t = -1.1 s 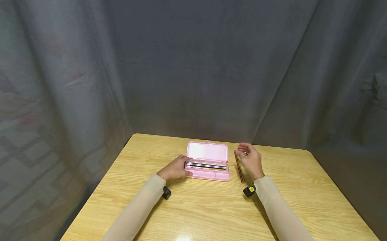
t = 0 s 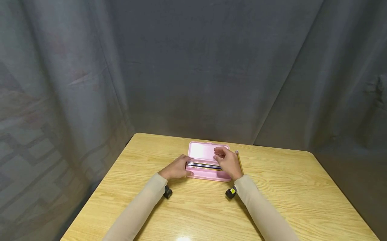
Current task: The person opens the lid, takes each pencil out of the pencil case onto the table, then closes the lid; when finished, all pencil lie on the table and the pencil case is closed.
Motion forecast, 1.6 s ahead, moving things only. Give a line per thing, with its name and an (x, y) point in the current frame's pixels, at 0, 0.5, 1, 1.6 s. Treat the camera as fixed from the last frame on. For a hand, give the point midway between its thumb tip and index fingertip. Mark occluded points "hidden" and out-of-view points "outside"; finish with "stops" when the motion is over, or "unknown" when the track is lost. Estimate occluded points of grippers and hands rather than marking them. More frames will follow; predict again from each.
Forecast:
right hand: (217, 154) (213, 162) (212, 166) (213, 167)

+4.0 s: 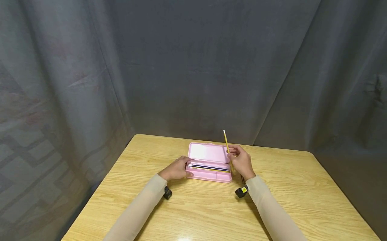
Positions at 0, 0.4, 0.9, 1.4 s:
yellow pencil: (228, 148) (235, 148) (246, 152) (246, 158)
right hand: (232, 151) (239, 151) (248, 152) (249, 158)

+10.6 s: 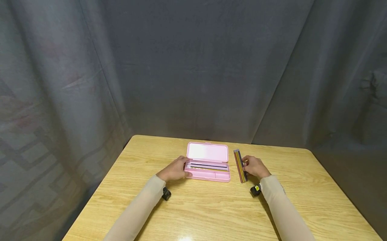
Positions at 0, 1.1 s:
right hand: (246, 167) (248, 147)

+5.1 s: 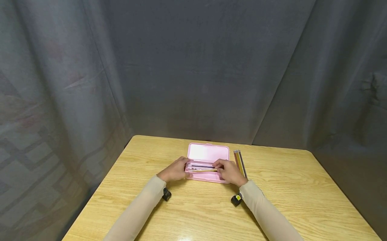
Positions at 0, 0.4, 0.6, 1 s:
yellow pencil: (205, 171) (209, 163) (212, 157) (217, 150)
right hand: (218, 170) (219, 167) (220, 165) (225, 159)

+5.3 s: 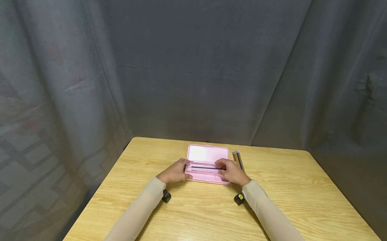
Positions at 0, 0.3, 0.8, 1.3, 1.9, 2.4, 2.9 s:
black pencil: (206, 168) (206, 169) (206, 170) (206, 171) (206, 171) (206, 166) (216, 152)
right hand: (219, 170) (219, 170) (219, 172) (219, 173) (219, 173) (219, 170) (226, 160)

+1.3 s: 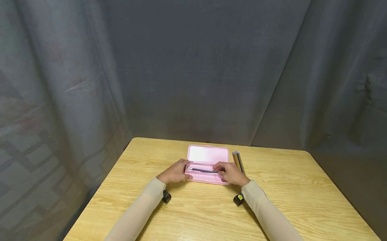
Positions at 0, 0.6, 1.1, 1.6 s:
black pencil: (206, 171) (205, 172) (206, 167) (216, 152)
right hand: (219, 173) (219, 173) (219, 171) (226, 161)

